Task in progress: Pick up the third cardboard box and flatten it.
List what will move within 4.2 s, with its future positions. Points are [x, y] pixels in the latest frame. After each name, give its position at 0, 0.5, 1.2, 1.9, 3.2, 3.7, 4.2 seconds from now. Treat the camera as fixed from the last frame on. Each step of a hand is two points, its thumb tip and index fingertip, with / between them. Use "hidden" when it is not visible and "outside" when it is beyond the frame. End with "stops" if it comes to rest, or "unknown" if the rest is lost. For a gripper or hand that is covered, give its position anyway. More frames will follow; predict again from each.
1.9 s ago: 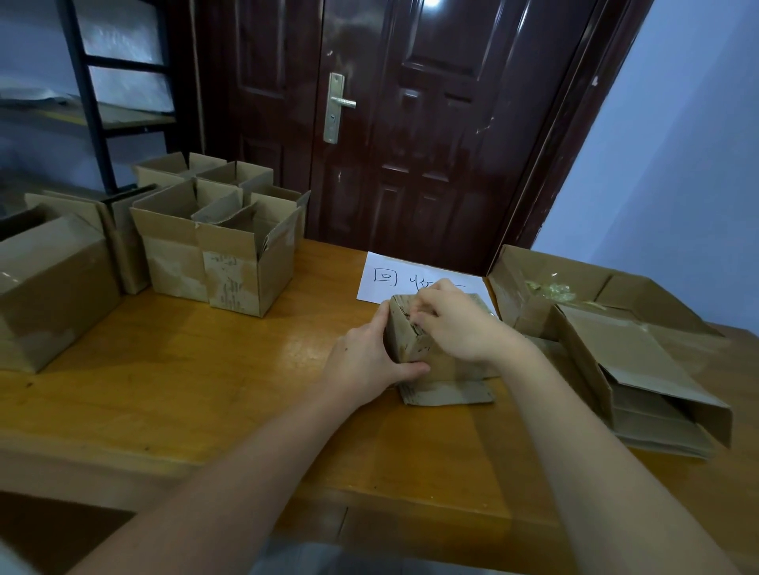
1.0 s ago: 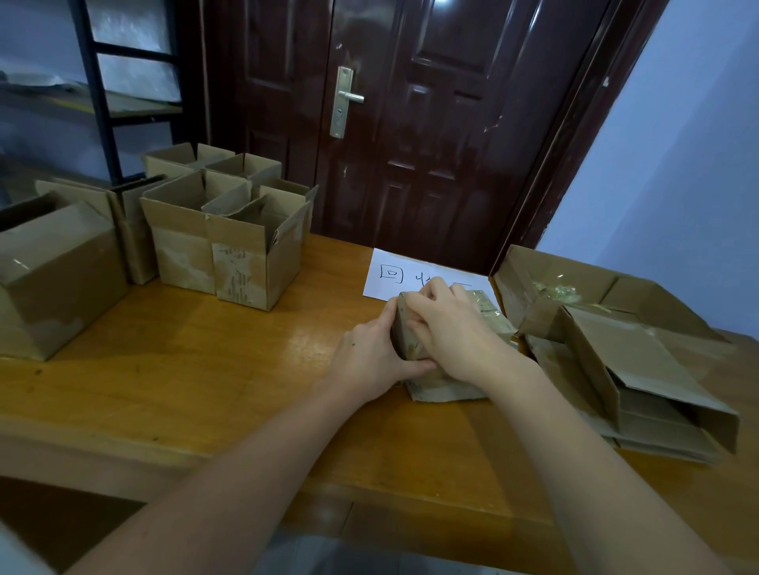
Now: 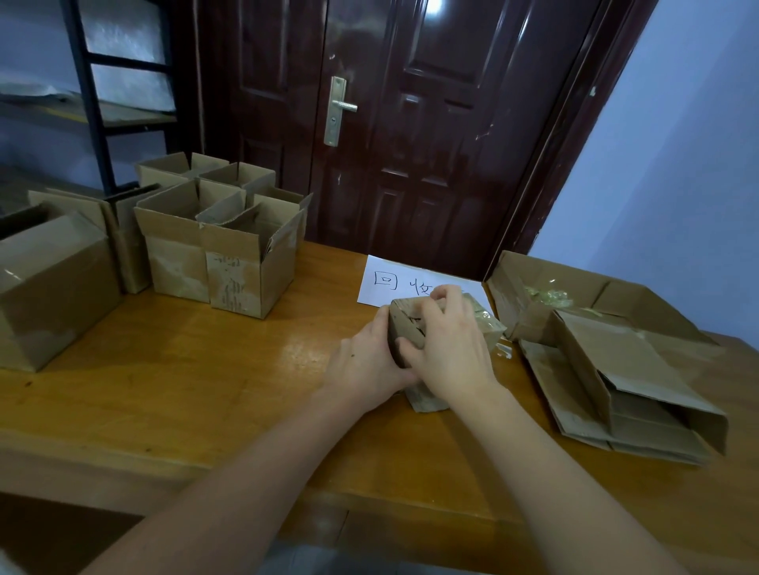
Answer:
strip of clear packing tape: [484, 317] [484, 317] hidden hidden hidden [426, 320] [443, 311]
right hand: [403, 333]/[417, 302] [401, 322]/[415, 319] [406, 329]/[418, 298] [418, 323]/[415, 313] [415, 337]/[409, 336] [421, 315]/[421, 313] [435, 307]/[439, 311]

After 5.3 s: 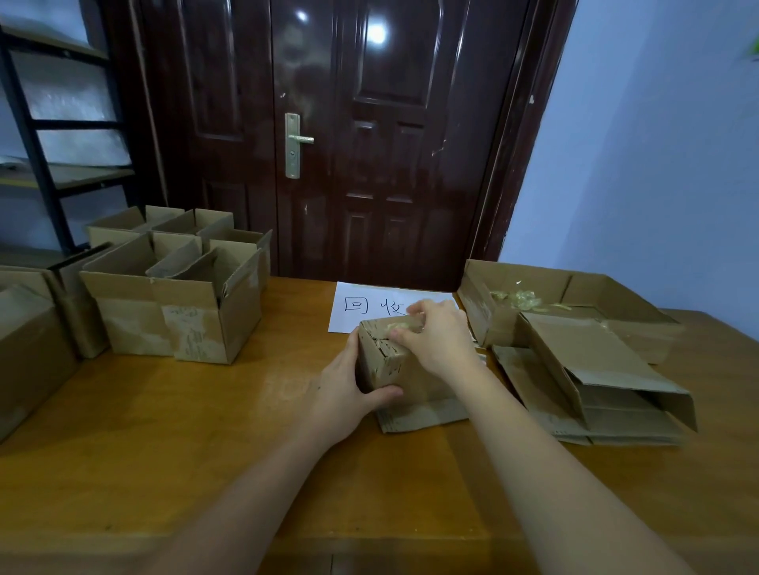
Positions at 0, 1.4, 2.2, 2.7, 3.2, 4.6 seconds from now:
strip of clear packing tape: [397, 328] [434, 331] [448, 327] [460, 322] [459, 327] [460, 338]
left hand: [406, 387]/[367, 321] [404, 389]/[370, 321] [397, 392]/[417, 339] [394, 392]/[411, 342] [394, 390]/[413, 342] [390, 386]/[410, 337]
right hand: [388, 325]/[405, 306] [439, 325]/[441, 336] [436, 329]/[447, 331] [470, 318]/[469, 318] [456, 330]/[458, 322] [453, 353]/[477, 348]

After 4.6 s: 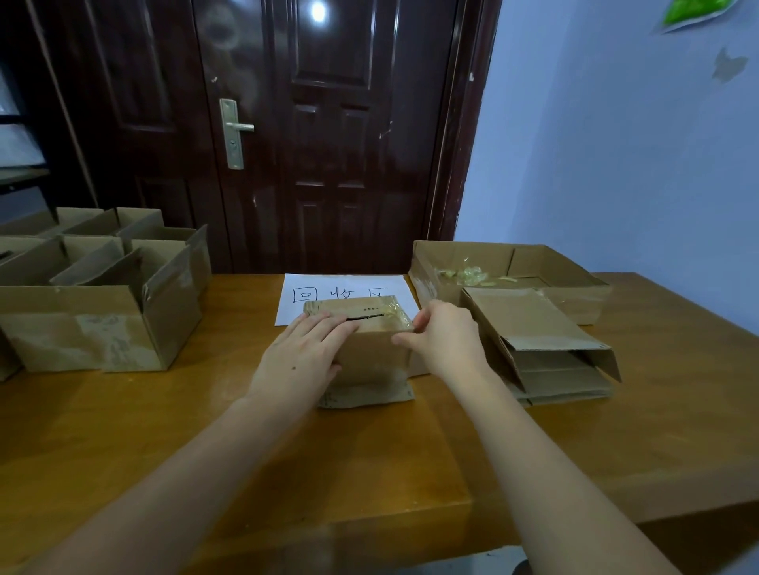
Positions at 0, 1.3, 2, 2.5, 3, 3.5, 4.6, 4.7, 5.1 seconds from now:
small taped cardboard box: [359, 350] [345, 353] stops
strip of clear packing tape: [400, 318] [383, 322] [392, 311] [389, 310] [388, 310] [404, 307] [423, 306] [424, 298] [463, 256]
left hand: [336, 373]/[352, 322] [382, 376]/[348, 326] [388, 364]/[355, 334] [391, 366]/[357, 339] [391, 370]/[358, 340] [390, 369]/[357, 341] [354, 373]/[343, 332] [355, 374]/[345, 329] [356, 374]/[345, 326]
right hand: [394, 333]/[417, 326] [391, 333]/[385, 329] [392, 303]/[396, 310] [389, 309]/[383, 300] [386, 312]/[387, 310] [407, 298]/[398, 307] [421, 318]/[420, 298] [426, 307]/[429, 289] [471, 255]/[469, 251]

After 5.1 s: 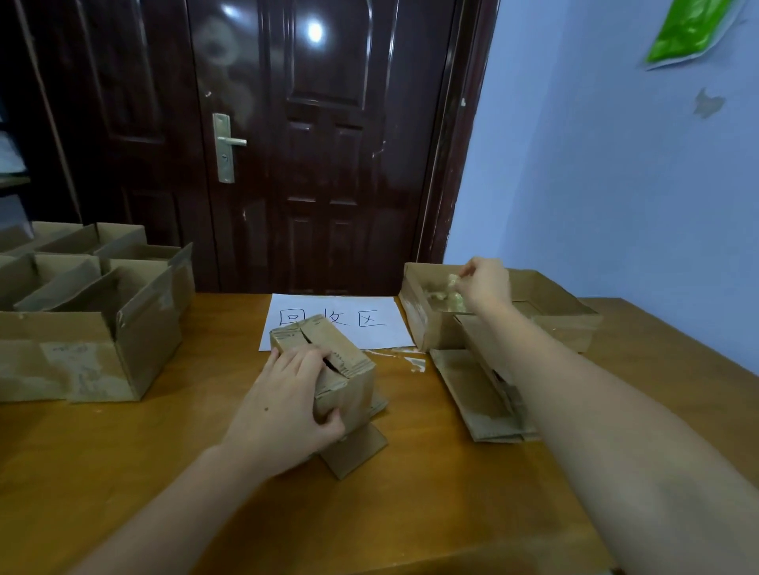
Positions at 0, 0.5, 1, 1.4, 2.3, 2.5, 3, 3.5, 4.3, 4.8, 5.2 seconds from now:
small taped cardboard box: [326, 385] [327, 385] [311, 409] [307, 405] [302, 390] [306, 393] [304, 389] [301, 388] [315, 385] [313, 383] [314, 373]
strip of clear packing tape: [454, 283] [462, 301] hidden hidden hidden hidden hidden hidden hidden hidden hidden
left hand: [342, 409]/[331, 356] [356, 401]/[338, 368] [310, 401]/[323, 349] [294, 407]/[295, 351] [292, 375]/[284, 321] [295, 408]/[283, 325] [304, 412]/[316, 376] [266, 397]/[260, 336] [306, 428]/[289, 356] [343, 450]/[342, 390] [287, 353]/[250, 352]
right hand: [462, 282]/[460, 277] [372, 312]/[370, 297] [363, 387]/[327, 362] [329, 380]/[324, 341] [322, 415]/[310, 372] [290, 403]/[312, 324] [300, 412]/[311, 330] [298, 394]/[302, 369] [314, 380]/[344, 345] [324, 361]/[353, 331] [344, 357]/[354, 338]

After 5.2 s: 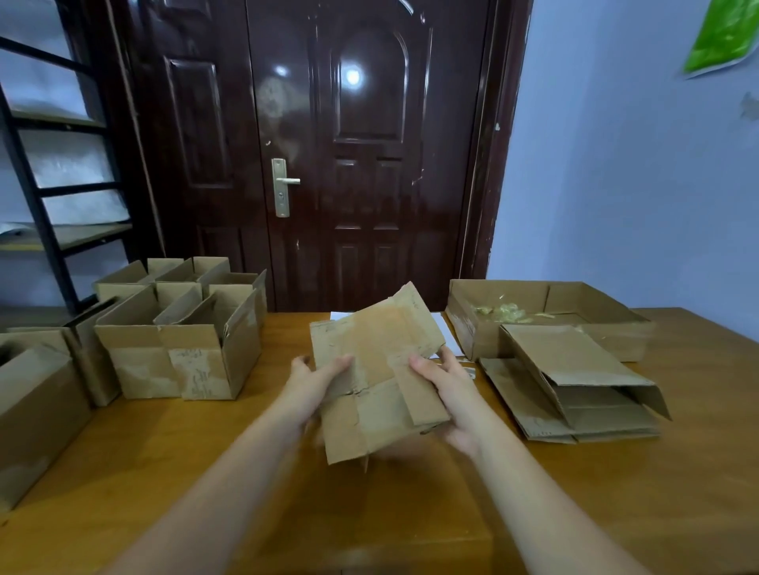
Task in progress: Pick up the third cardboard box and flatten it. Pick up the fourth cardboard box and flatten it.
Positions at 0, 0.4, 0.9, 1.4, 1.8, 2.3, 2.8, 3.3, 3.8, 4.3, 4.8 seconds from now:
small taped cardboard box: [379, 373] [381, 383] [379, 413] [381, 425] [455, 338] [620, 330] [570, 385] [555, 393] [553, 392] [552, 389] [581, 366]
left hand: [357, 356]/[323, 359] [356, 375]/[329, 360] [356, 402]/[335, 354] [357, 415]/[340, 392] [429, 332]/[405, 303] [533, 305]/[556, 288] [564, 398]/[530, 373] [558, 401]/[526, 375] [558, 400]/[528, 375] [557, 400]/[527, 372] [450, 389]/[434, 350]
right hand: [406, 358]/[413, 343] [402, 368]/[432, 322] [416, 411]/[409, 363] [391, 426]/[405, 392] [477, 339]/[490, 308] [620, 345]/[640, 347] [565, 394]/[600, 416] [556, 396]/[555, 369] [554, 397]/[555, 369] [550, 397]/[551, 370] [478, 348]/[462, 343]

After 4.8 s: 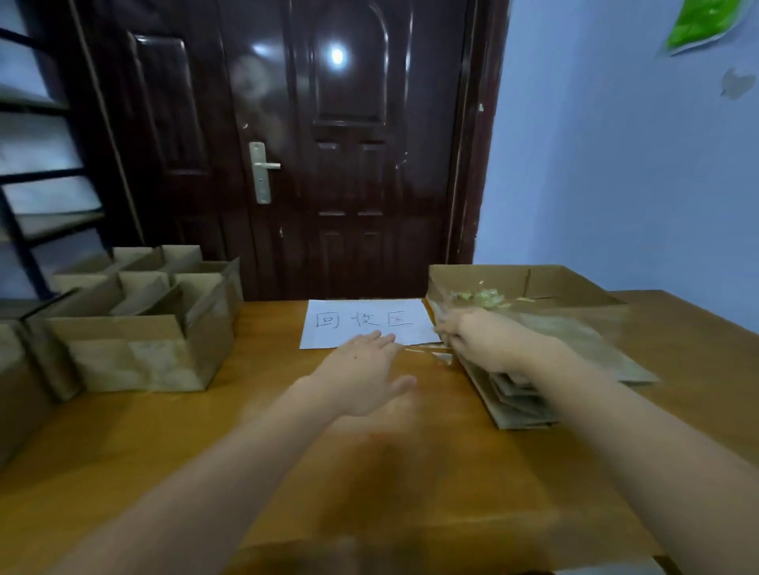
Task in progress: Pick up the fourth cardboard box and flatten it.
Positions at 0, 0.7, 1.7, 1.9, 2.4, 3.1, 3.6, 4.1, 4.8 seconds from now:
narrow open cardboard box: [19, 391] [19, 391] [42, 436] [130, 422] [323, 378] [358, 372] [358, 371] [353, 375] [351, 378]
left hand: [418, 376]/[405, 337] [2, 414]/outside outside outside/[2, 465] [272, 405]/[293, 374] [342, 403]/[334, 344] [346, 395]/[319, 330] [339, 394]/[330, 356] [335, 383]/[301, 338]
right hand: [450, 334]/[435, 329] [5, 425]/outside outside [86, 441]/[67, 424] [347, 402]/[328, 379] [350, 395]/[327, 357] [343, 383]/[373, 334] [343, 399]/[358, 338] [335, 378]/[353, 326]

